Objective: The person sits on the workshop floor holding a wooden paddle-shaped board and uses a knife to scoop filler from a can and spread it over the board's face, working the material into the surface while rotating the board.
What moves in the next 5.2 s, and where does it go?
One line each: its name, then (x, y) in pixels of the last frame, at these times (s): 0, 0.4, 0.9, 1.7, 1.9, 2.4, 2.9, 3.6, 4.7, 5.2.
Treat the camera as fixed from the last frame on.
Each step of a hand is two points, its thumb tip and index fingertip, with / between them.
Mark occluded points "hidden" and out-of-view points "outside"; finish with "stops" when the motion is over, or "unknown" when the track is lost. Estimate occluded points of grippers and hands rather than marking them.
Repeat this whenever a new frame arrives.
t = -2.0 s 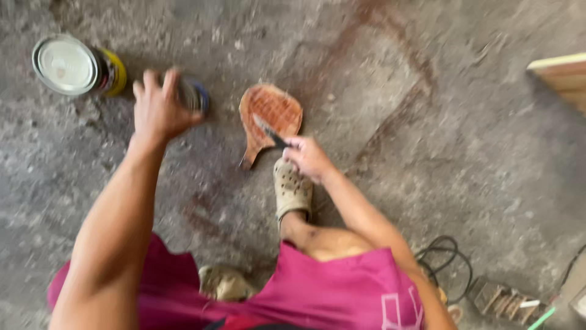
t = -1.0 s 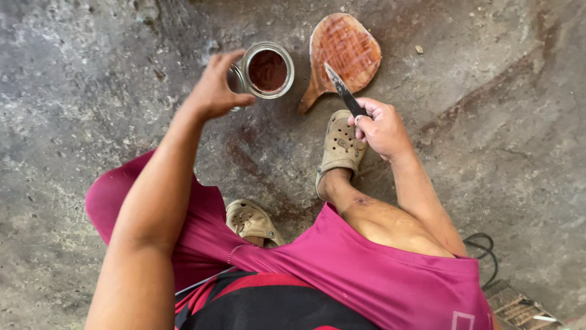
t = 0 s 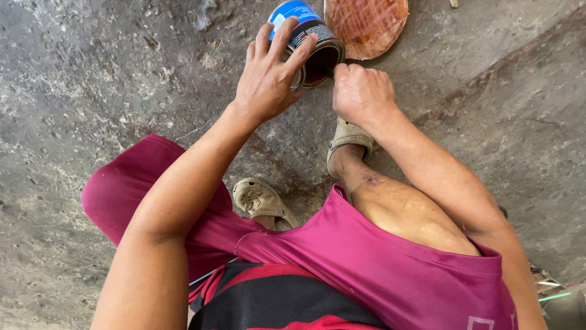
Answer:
black-handled knife: (331, 72) (331, 71) (378, 54) (377, 47) (384, 46) (395, 56) (346, 67) (312, 66) (390, 54) (383, 49)
small blue-labelled can of red paste: (307, 43) (304, 44) (288, 40) (294, 41) (291, 39) (282, 27) (286, 38) (299, 43) hidden hidden
small metal can lid: (293, 73) (282, 65) (261, 57) (271, 56) (263, 55) (264, 40) (256, 49) (275, 59) (289, 34) hidden
left hand: (296, 90)/(314, 36) (287, 85)/(297, 25) (274, 80)/(269, 16) (278, 80)/(284, 17) (272, 80)/(280, 15) (270, 64)/outside (264, 72)/(266, 12) (272, 75)/(289, 27) (295, 59)/outside unknown
right hand: (342, 81)/(346, 81) (348, 77)/(346, 83) (394, 67)/(390, 70) (394, 78)/(389, 52) (401, 78)/(392, 55) (410, 73)/(408, 57) (371, 74)/(361, 60) (332, 77)/(326, 71) (402, 65)/(401, 54) (396, 81)/(392, 54)

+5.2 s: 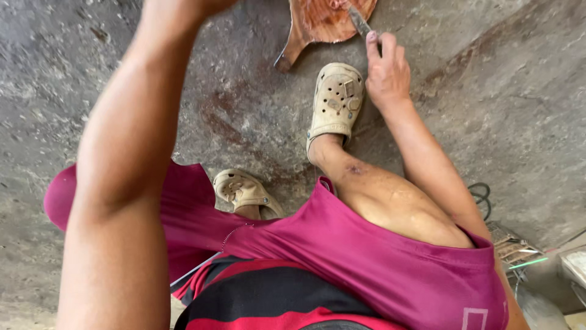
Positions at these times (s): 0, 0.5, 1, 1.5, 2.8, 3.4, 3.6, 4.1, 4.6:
black-handled knife: (363, 26) (379, 38) (395, 32) (392, 7) (338, 52) (320, 39) (328, 44) (337, 35) (324, 32)
wooden paddle-shaped board: (330, 13) (321, 8) (317, 5) (307, 1) (268, 1) (268, 2) (269, 3) outside (268, 3)
right hand: (377, 60)/(372, 31) (391, 60)/(389, 41) (401, 53)/(396, 41) (402, 33)/(396, 18) (343, 73)/(343, 51) (340, 73)/(326, 44) (349, 76)/(338, 51) (351, 52)/(352, 30) (336, 50)/(336, 27)

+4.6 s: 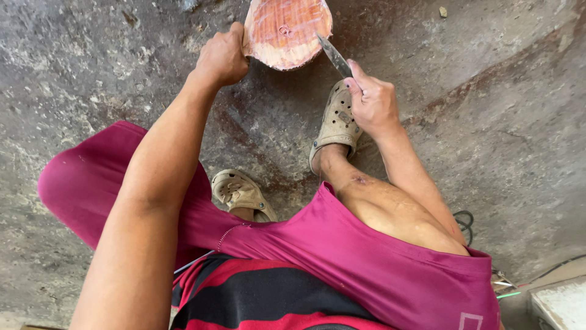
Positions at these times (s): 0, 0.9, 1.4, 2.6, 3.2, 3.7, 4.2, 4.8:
black-handled knife: (338, 61) (339, 59) (329, 67) (353, 89) (332, 88) (321, 94) (335, 74) (326, 71)
wooden paddle-shaped board: (287, 28) (284, 26) (284, 25) (285, 36) (286, 35) (288, 34) (295, 42) (298, 42)
left hand: (239, 54)/(236, 40) (233, 49)/(234, 32) (233, 47)/(232, 32) (232, 47)/(230, 30) (231, 46)/(231, 31) (234, 46)/(233, 32) (242, 53)/(241, 41) (246, 54)/(246, 44)
right hand: (347, 79)/(350, 59) (354, 85)/(353, 56) (351, 94)/(339, 75) (367, 105)/(364, 92) (348, 103)/(342, 88) (343, 106)/(338, 92) (348, 93)/(344, 78) (342, 89)/(339, 74)

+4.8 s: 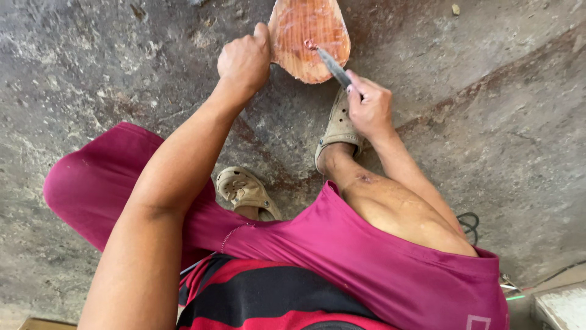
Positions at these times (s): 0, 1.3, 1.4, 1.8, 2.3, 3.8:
black-handled knife: (336, 70) (346, 63) (340, 66) (332, 67) (332, 68) (379, 63)
wooden paddle-shaped board: (309, 39) (307, 41) (308, 42) (307, 41) (306, 35) (335, 20)
left hand: (256, 51)/(255, 41) (256, 50)/(255, 40) (256, 50)/(255, 40) (255, 49)/(254, 39) (253, 45)/(252, 37) outside
right hand: (352, 88)/(349, 73) (364, 83)/(355, 65) (357, 86)/(349, 68) (349, 87)/(343, 69) (352, 97)/(341, 78) (392, 82)/(394, 59)

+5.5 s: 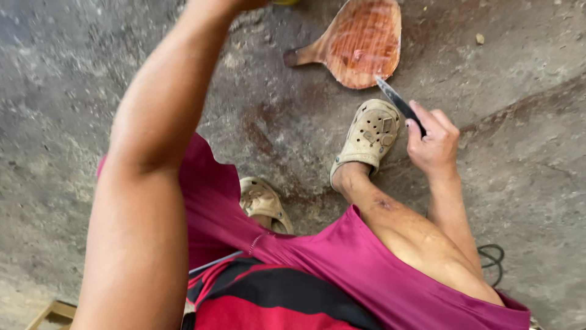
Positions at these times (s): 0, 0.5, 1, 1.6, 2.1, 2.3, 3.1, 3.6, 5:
black-handled knife: (399, 103) (395, 91) (394, 80) (385, 79) (381, 84) (392, 89) (350, 50) (347, 50) (367, 50)
tall yellow-labelled filler can: hidden (323, 16) (302, 15) (302, 15) (302, 15) (305, 18) (337, 32) stops
large pale metal can lid: hidden (337, 21) (305, 41) (261, 68) stops
right hand: (410, 121)/(412, 102) (405, 111)/(409, 92) (403, 100)/(407, 82) (400, 101)/(393, 90) (400, 110)/(390, 94) (409, 104)/(399, 93) (380, 69)/(370, 55) (384, 69)/(368, 55) (399, 70)/(387, 54)

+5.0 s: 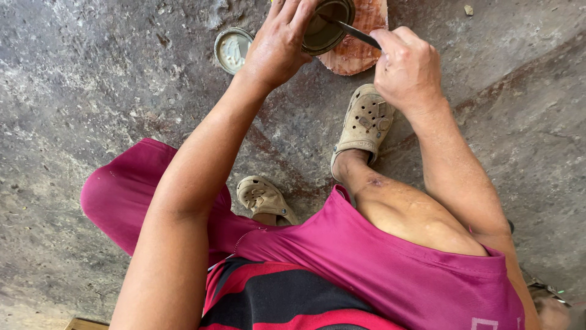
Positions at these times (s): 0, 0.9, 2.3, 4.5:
black-handled knife: (355, 33) (342, 45) (386, 55) (341, 34)
tall yellow-labelled filler can: (322, 22) (324, 23) (282, 13) hidden
left hand: (311, 60)/outside (311, 58)/outside (287, 36)/outside unknown
right hand: (390, 50)/(376, 35) (367, 55)/(360, 46) (409, 68)/(403, 58) (370, 45)/(362, 33)

